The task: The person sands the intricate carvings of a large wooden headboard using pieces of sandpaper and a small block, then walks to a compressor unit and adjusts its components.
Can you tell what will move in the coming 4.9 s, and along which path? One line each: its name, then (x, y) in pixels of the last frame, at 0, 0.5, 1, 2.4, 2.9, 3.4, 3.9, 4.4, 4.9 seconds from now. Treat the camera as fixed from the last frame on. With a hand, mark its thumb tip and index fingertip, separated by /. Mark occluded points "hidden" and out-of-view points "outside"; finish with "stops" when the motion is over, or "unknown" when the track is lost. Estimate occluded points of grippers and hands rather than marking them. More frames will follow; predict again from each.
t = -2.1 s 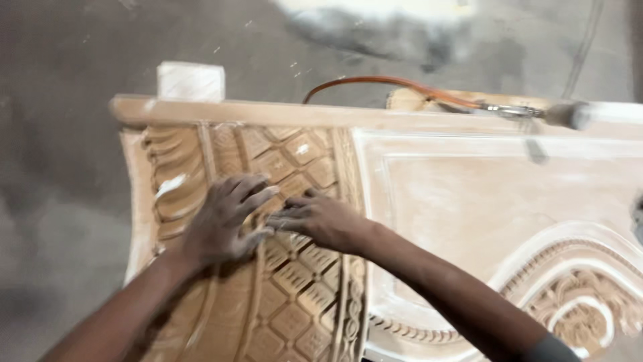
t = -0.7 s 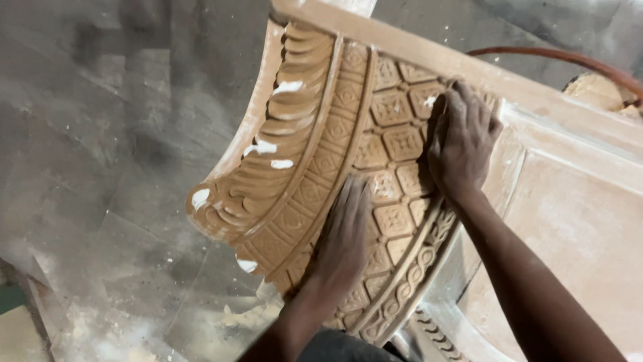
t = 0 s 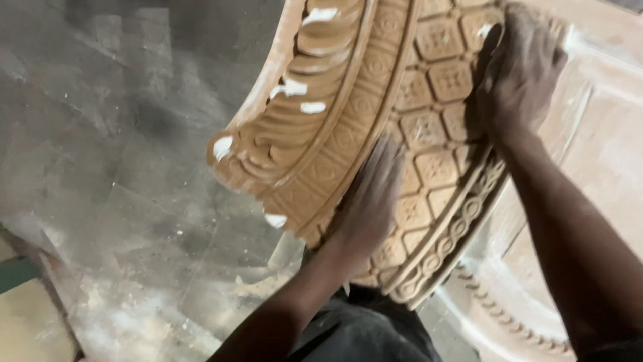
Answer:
small dark gray sandpaper piece: hidden hidden hidden (360, 176) (313, 222) (342, 229) (326, 233) (331, 247) (339, 256)
left hand: (382, 183)/(397, 146) (346, 234)/(359, 202) (333, 239)/(354, 212) (345, 228)/(367, 201) (313, 266)/(329, 242) (313, 257)/(345, 242) (318, 280)/(332, 252) (323, 280)/(341, 262) (340, 292)/(364, 271)
right hand: (509, 42)/(515, 14) (478, 159)/(500, 133) (481, 164)/(500, 139) (480, 165)/(504, 140) (488, 165)/(518, 141) (494, 173)/(516, 144) (488, 168)/(517, 146) (492, 171)/(526, 149) (497, 159)/(539, 143)

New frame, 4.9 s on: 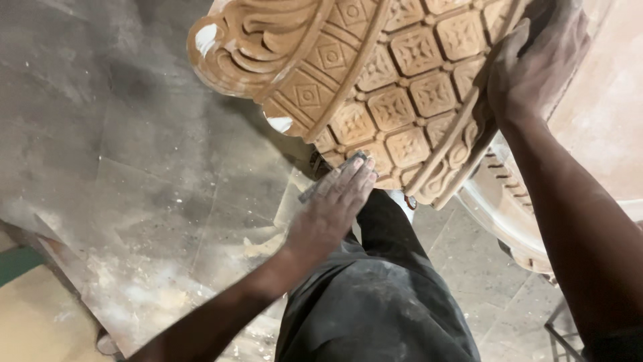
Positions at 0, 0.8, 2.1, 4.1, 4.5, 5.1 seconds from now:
small dark gray sandpaper piece: (356, 159) (303, 229) hidden hidden (333, 158) (359, 133)
left hand: (361, 199)/(386, 168) (344, 243)/(361, 207) outside unknown
right hand: (527, 24)/outside (514, 33)/outside (382, 38)/(446, 18) (346, 194)/(373, 152) (325, 197)/(349, 155) (328, 166)/(357, 132)

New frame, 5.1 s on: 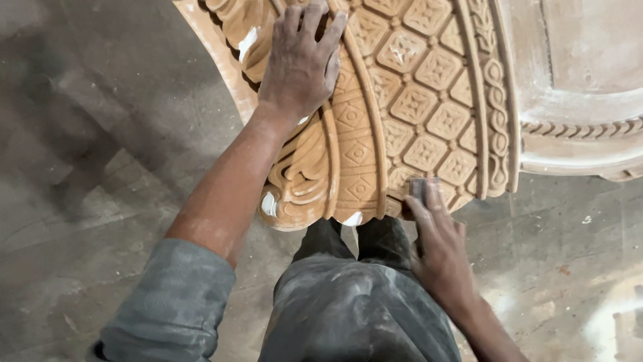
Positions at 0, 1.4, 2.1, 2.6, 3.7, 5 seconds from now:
small dark gray sandpaper piece: (417, 188) (396, 141) (416, 87) hidden (398, 54) outside
right hand: (412, 228)/(415, 190) (372, 184)/(391, 139) (396, 108)/(414, 60) (374, 147)/(388, 93) (392, 74)/(400, 21) outside

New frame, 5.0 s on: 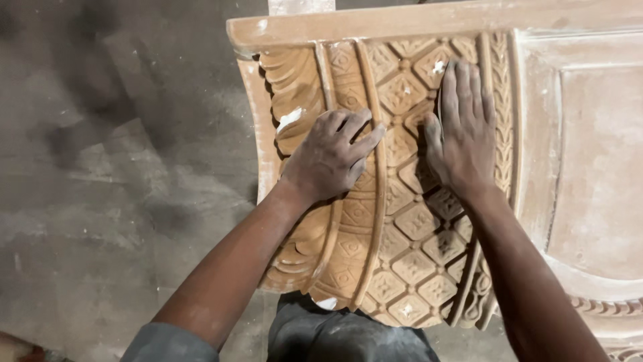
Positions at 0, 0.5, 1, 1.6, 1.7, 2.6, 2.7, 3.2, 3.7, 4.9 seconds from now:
small dark gray sandpaper piece: (443, 96) hidden hidden (392, 98) (428, 68) (435, 41) (435, 42) (439, 43) (379, 55) (417, 72)
left hand: (358, 158)/(379, 128) (350, 146)/(370, 109) (348, 144)/(364, 110) (352, 136)/(366, 100) (353, 138)/(367, 102) (349, 134)/(362, 97) (351, 134)/(363, 99) (353, 131)/(363, 97) (341, 137)/(361, 102) (349, 133)/(359, 96)
right hand: (425, 110)/(452, 66) (388, 157)/(408, 112) (405, 140)/(415, 97) (390, 129)/(403, 83) (402, 96)/(420, 53) (405, 101)/(413, 59) (388, 110)/(400, 69) (414, 89)/(422, 46) (377, 108)/(374, 63) (416, 111)/(425, 58)

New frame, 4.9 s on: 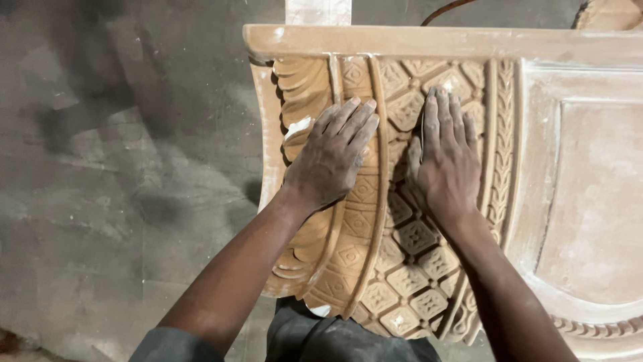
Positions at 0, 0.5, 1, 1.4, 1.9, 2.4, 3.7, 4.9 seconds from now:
small dark gray sandpaper piece: (429, 98) (439, 91) (441, 154) (442, 207) (429, 292) (436, 210) hidden (444, 357)
left hand: (360, 151)/(372, 116) (364, 152)/(374, 116) (360, 151)/(372, 119) (358, 148)/(369, 119) (361, 150)/(373, 120) (364, 152)/(373, 125) (421, 325)/(441, 293) outside
right hand: (426, 134)/(438, 85) (416, 138)/(444, 87) (390, 150)/(409, 107) (414, 222)/(452, 175) (400, 314)/(435, 281) (408, 234)/(446, 200) (537, 252)/(549, 240) (525, 138)/(547, 119)

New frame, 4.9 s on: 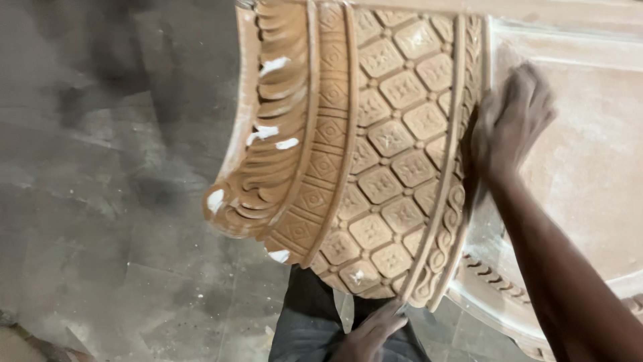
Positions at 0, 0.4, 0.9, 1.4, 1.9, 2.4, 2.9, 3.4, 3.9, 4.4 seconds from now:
small dark gray sandpaper piece: (400, 309) (346, 278) (340, 184) (318, 222) (347, 70) (318, 105) (315, 145) (327, 103) (339, 88) (316, 166)
left hand: (383, 328)/(397, 312) (343, 279)/(349, 278) (288, 131)/(309, 113) (288, 122)/(314, 95) (283, 116)/(301, 79) (279, 110)/(292, 78) (270, 103)/(275, 68) (275, 108)/(283, 75) (282, 112)/(292, 82) (283, 111)/(296, 81)
right hand: (492, 85)/(514, 67) (338, 292)/(345, 233) (328, 201)/(329, 186) (304, 241)/(307, 222) (344, 90)/(337, 66) (299, 130)/(313, 98) (279, 164)/(310, 134) (301, 141)/(324, 110) (309, 129)/(332, 100) (293, 206)/(304, 167)

